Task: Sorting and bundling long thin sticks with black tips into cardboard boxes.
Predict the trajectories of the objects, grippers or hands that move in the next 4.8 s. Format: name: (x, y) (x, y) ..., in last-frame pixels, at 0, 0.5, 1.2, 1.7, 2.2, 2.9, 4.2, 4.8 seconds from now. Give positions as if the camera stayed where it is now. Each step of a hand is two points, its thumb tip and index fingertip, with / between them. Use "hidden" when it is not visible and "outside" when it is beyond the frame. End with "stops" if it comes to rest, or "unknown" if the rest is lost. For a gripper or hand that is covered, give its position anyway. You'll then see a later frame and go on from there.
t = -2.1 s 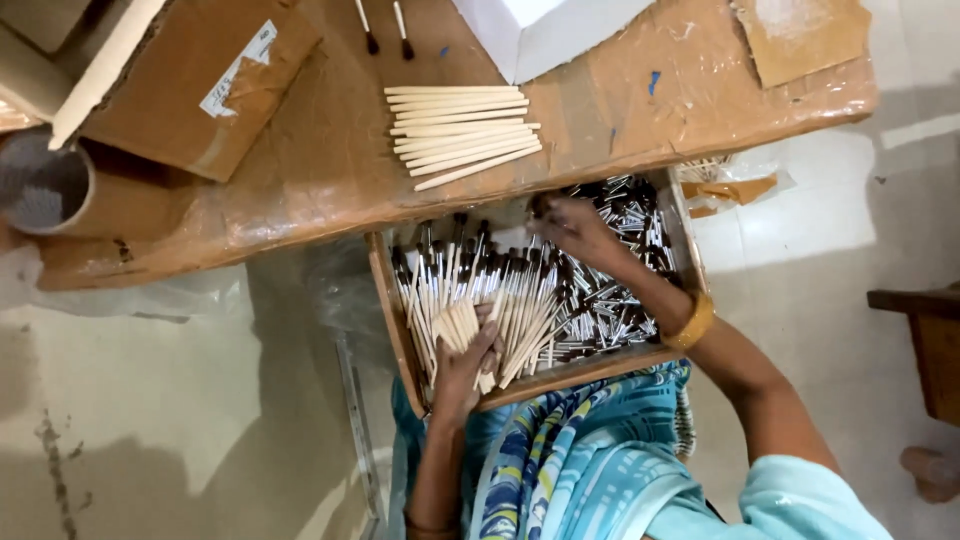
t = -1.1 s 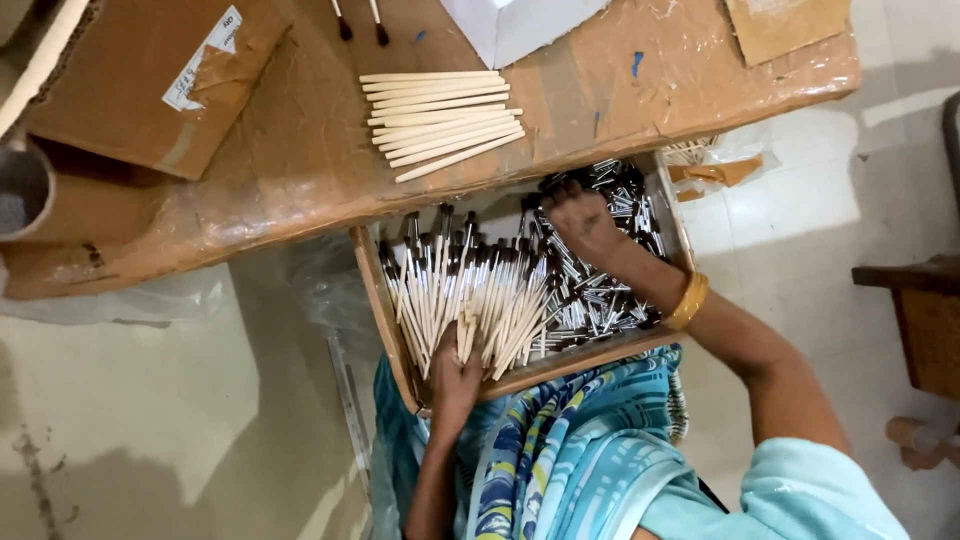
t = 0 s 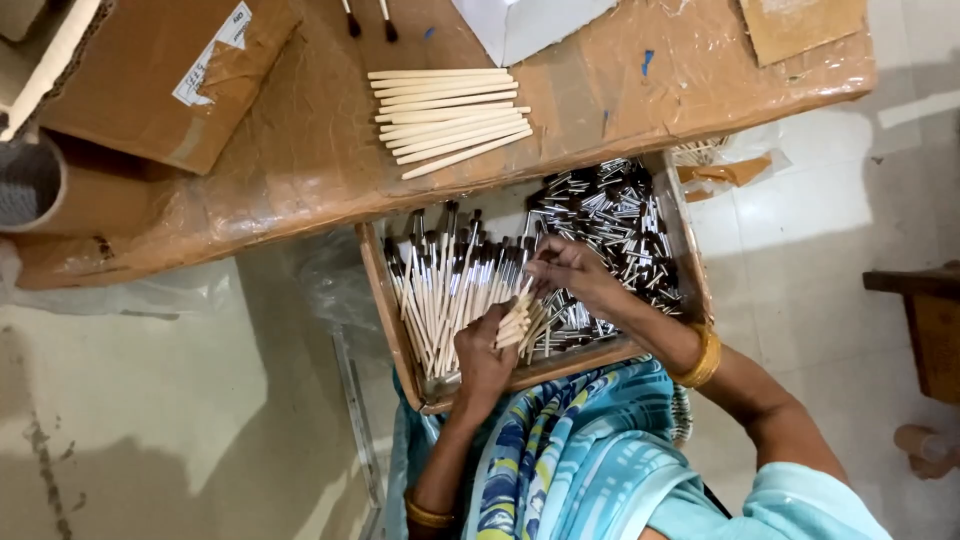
bundle of wooden brush handles: (513, 324) (461, 326) (501, 320) (474, 327) (491, 293) (483, 305) (482, 314) (470, 328)
left hand: (516, 325)/(511, 303) (477, 338)/(474, 314) (512, 327)/(513, 316) (488, 332)/(489, 320) (491, 301)/(487, 282) (511, 310)/(515, 298) (509, 318)/(519, 310) (486, 334)/(486, 316)
right hand: (532, 268)/(534, 269) (563, 206)/(544, 195) (534, 269)/(532, 274) (562, 199)/(564, 202) (544, 202)/(547, 187) (545, 254)/(541, 257) (541, 264)/(538, 267) (552, 212)/(549, 206)

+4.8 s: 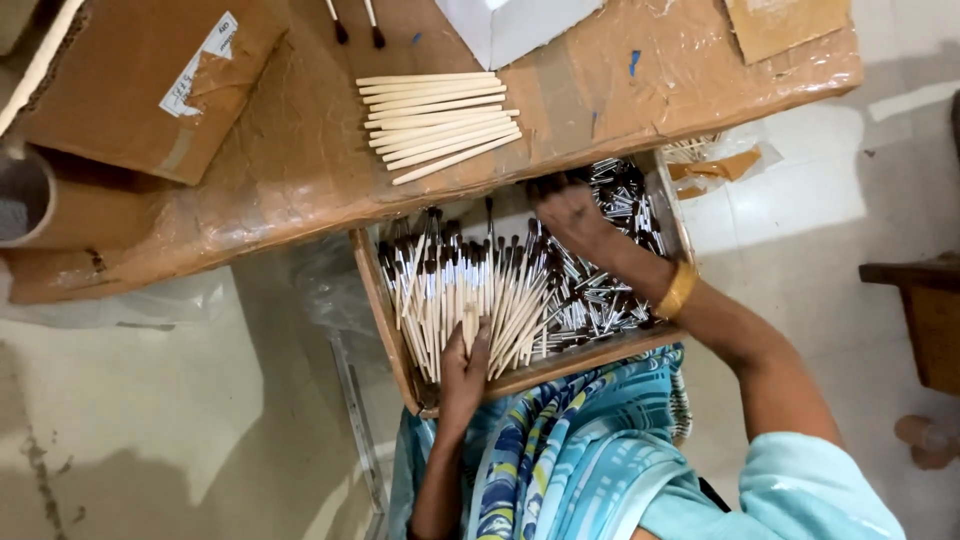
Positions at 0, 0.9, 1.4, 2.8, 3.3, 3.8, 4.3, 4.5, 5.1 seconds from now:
bundle of wooden brush handles: (470, 327) (484, 313) (460, 332) (484, 310) (456, 327) (477, 311) (465, 338) (459, 329) (469, 313)
left hand: (485, 333)/(486, 315) (517, 311)/(520, 301) (474, 347)/(463, 327) (507, 313)/(510, 306) (472, 331)/(481, 314) (502, 313)/(511, 298) (475, 344)/(462, 318) (474, 331)/(478, 320) (493, 319)/(489, 293)
right hand: (551, 210)/(547, 205) (538, 256)/(539, 261) (531, 199)/(523, 178) (521, 258)/(518, 260) (531, 194)/(528, 184) (536, 257)/(533, 257) (559, 200)/(560, 201) (571, 193)/(548, 173) (583, 187)/(567, 173)

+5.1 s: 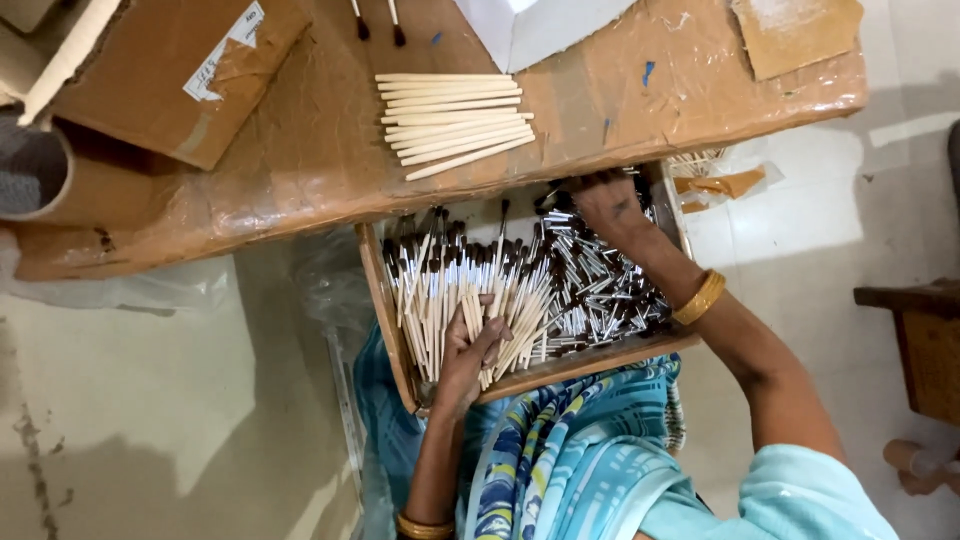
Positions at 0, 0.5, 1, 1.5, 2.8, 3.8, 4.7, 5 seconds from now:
bundle of wooden brush handles: (474, 316) (489, 308) (494, 321) (478, 311) (485, 308) (478, 334) (521, 307) hidden
left hand: (498, 323)/(494, 297) (510, 308)/(522, 293) (494, 326)/(495, 301) (501, 317)/(505, 293) (498, 322)/(503, 299) (481, 344)/(477, 322) (514, 325)/(518, 312) (487, 332)/(483, 315)
right hand: (589, 194)/(573, 179) (557, 249)/(552, 251) (537, 246)/(532, 245) (563, 202)/(562, 184) (541, 244)/(534, 233) (563, 223)/(551, 209) (536, 272)/(533, 278) (510, 256)/(516, 207)

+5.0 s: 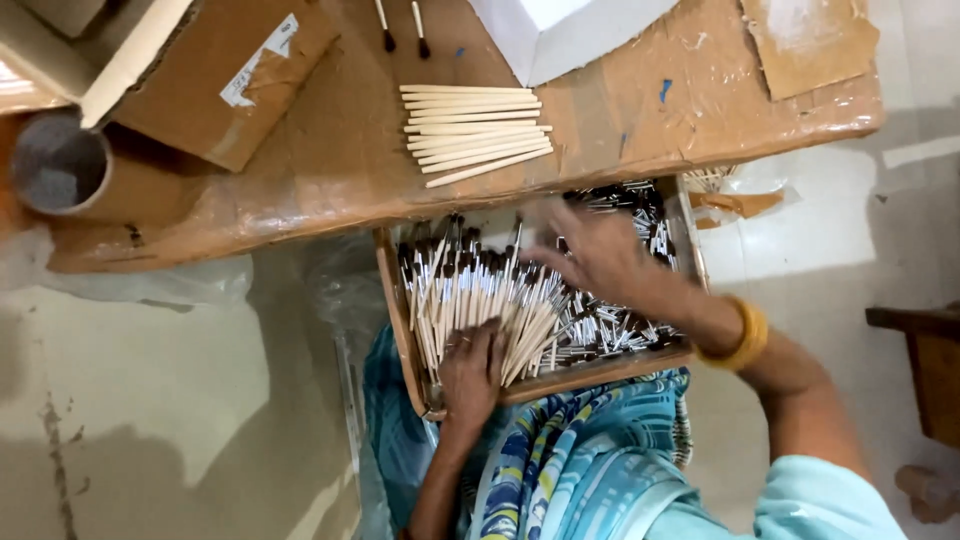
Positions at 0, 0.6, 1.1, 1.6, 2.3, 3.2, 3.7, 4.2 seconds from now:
bundle of wooden brush handles: (475, 131) (464, 142) (501, 320) (479, 337) (497, 314) (469, 334) (485, 323) (492, 345)
left hand: (497, 336)/(495, 320) (479, 300)/(476, 280) (519, 309)/(525, 306) (499, 349)/(500, 342) (530, 324)/(535, 313) (488, 342)/(498, 340) (525, 332)/(526, 315) (495, 352)/(493, 332)
right hand: (524, 262)/(532, 214) (487, 130)/(463, 107) (515, 358)/(506, 323) (583, 235)/(570, 219) (563, 272)/(558, 275) (565, 245)/(566, 237) (555, 274)/(550, 277) (549, 261)/(564, 259)

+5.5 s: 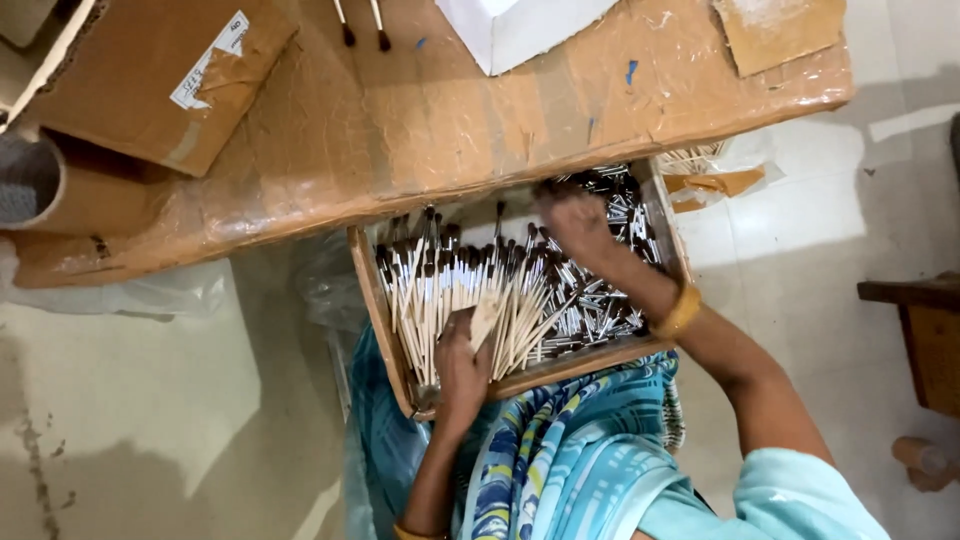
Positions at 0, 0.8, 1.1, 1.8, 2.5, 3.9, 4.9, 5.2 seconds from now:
bundle of wooden brush handles: (485, 321) (461, 308) (468, 302) (471, 322) (466, 305) (470, 305) (457, 327) (468, 310)
left hand: (485, 333)/(473, 311) (490, 313)/(492, 294) (495, 306)/(506, 292) (466, 329)/(467, 312) (494, 303)/(502, 290) (496, 310)/(509, 296) (470, 341)/(472, 331) (491, 313)/(498, 292)
right hand: (551, 219)/(544, 218) (516, 216)/(526, 218) (532, 246)/(527, 248) (554, 207)/(533, 186) (532, 241)/(530, 242) (538, 244)/(531, 247) (557, 220)/(541, 205) (532, 237)/(536, 231)

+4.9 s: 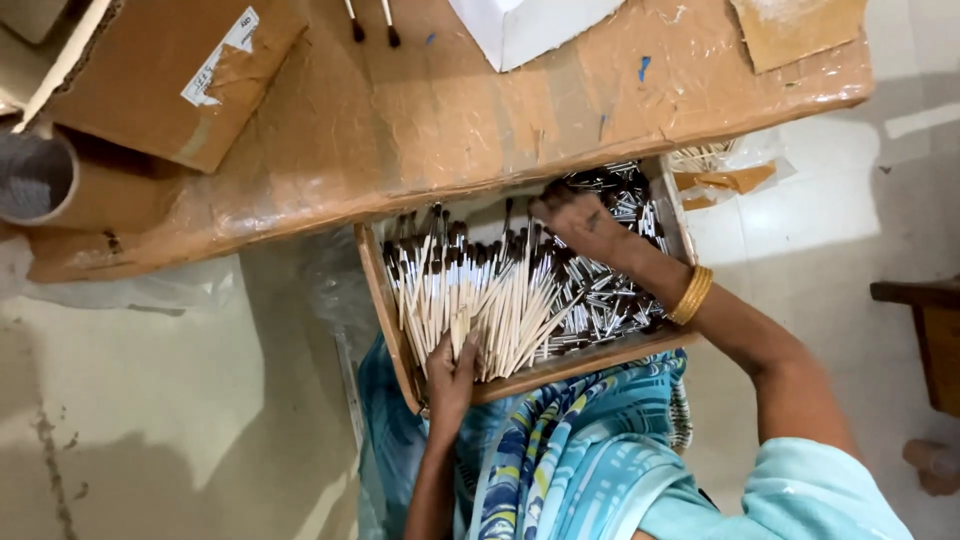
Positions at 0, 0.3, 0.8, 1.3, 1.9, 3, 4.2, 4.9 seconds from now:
bundle of wooden brush handles: (461, 327) (473, 311) (482, 311) (474, 334) (479, 309) (493, 317) (500, 296) (481, 308)
left hand: (474, 341)/(476, 331) (496, 314)/(503, 292) (515, 314)/(519, 298) (474, 350)/(460, 328) (485, 321)/(469, 296) (490, 327)/(486, 301) (525, 301)/(530, 294) (498, 316)/(499, 290)
right hand: (562, 219)/(547, 204) (538, 237)/(542, 231) (535, 265)/(531, 270) (588, 196)/(598, 206) (578, 203)/(580, 215) (526, 264)/(533, 273) (546, 258)/(544, 259) (569, 195)/(553, 181)

